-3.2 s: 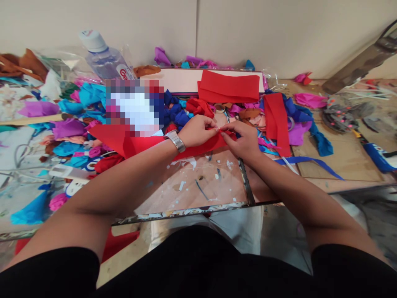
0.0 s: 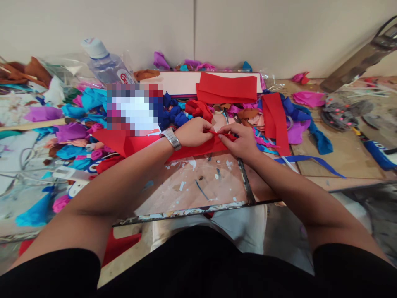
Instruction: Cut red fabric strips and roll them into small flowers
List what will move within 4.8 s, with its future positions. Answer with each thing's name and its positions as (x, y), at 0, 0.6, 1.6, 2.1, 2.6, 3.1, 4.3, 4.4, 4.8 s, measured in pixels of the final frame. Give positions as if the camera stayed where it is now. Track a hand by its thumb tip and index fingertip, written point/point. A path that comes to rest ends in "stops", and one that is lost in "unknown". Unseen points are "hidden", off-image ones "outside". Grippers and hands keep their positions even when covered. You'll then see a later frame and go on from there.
long red fabric strip: (158, 141) (158, 140) (159, 141) (158, 139) (158, 139) (182, 152) stops

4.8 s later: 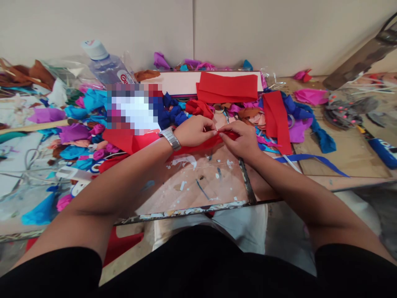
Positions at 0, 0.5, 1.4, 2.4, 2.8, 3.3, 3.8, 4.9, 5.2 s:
left hand: (217, 133)/(214, 137) (217, 132)/(214, 136) (213, 135)/(213, 136) (209, 137)/(210, 140) (209, 141)/(211, 143) (206, 139)/(211, 143) (211, 138)/(210, 142) (217, 136)/(213, 140) (217, 134)/(214, 138)
right hand: (221, 134)/(218, 132) (220, 134)/(219, 133) (224, 135)/(222, 136) (218, 140)/(215, 139) (217, 142)/(214, 141) (218, 139)/(215, 139) (218, 138)/(215, 139) (219, 137)/(218, 136) (220, 135)/(219, 135)

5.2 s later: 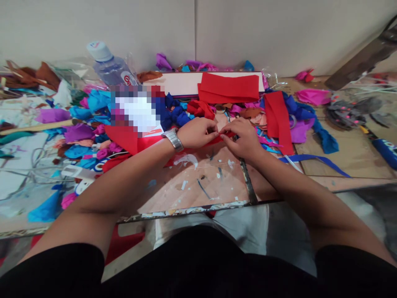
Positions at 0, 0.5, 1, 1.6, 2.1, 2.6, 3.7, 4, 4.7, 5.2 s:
long red fabric strip: (185, 151) (157, 141) (157, 141) (184, 152) (184, 153) (184, 152) (183, 152) (183, 153) (184, 154) (200, 142)
left hand: (218, 134)/(215, 138) (218, 133)/(217, 135) (219, 136)/(217, 137) (217, 141)/(208, 141) (217, 141)/(210, 140) (221, 136)/(217, 139) (217, 141)/(211, 145) (209, 144)/(207, 146) (213, 153)/(207, 145) (219, 128)/(209, 132)
right hand: (221, 135)/(220, 135) (223, 134)/(222, 133) (223, 135)/(222, 134) (223, 132)/(223, 132) (222, 135)/(221, 136) (222, 135)/(221, 136) (221, 137)/(219, 136) (220, 138)/(217, 136) (219, 138)/(217, 137) (241, 112)/(251, 95)

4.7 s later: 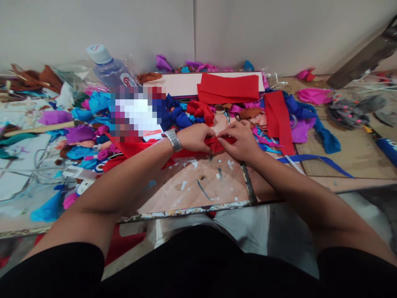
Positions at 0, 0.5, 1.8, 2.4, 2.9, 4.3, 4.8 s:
long red fabric strip: (184, 155) (200, 143) (218, 143) (187, 163) hidden (194, 166) (193, 166)
left hand: (212, 154)/(206, 146) (219, 128)/(209, 133) (215, 140)/(200, 146) (198, 154)/(191, 157) unknown
right hand: (218, 139)/(217, 138) (240, 112)/(250, 95) (259, 124)/(255, 142) unknown

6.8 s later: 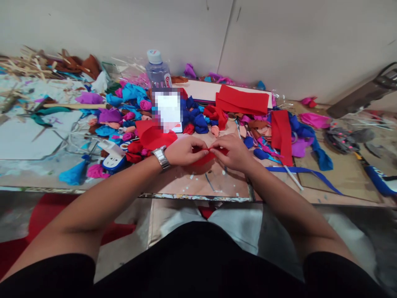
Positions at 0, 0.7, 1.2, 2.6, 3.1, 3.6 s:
right hand: (210, 151)/(210, 152) (209, 151)/(207, 151) (210, 150)/(207, 149) (212, 146)/(209, 143) (210, 148)/(208, 147) (210, 150)/(207, 150)

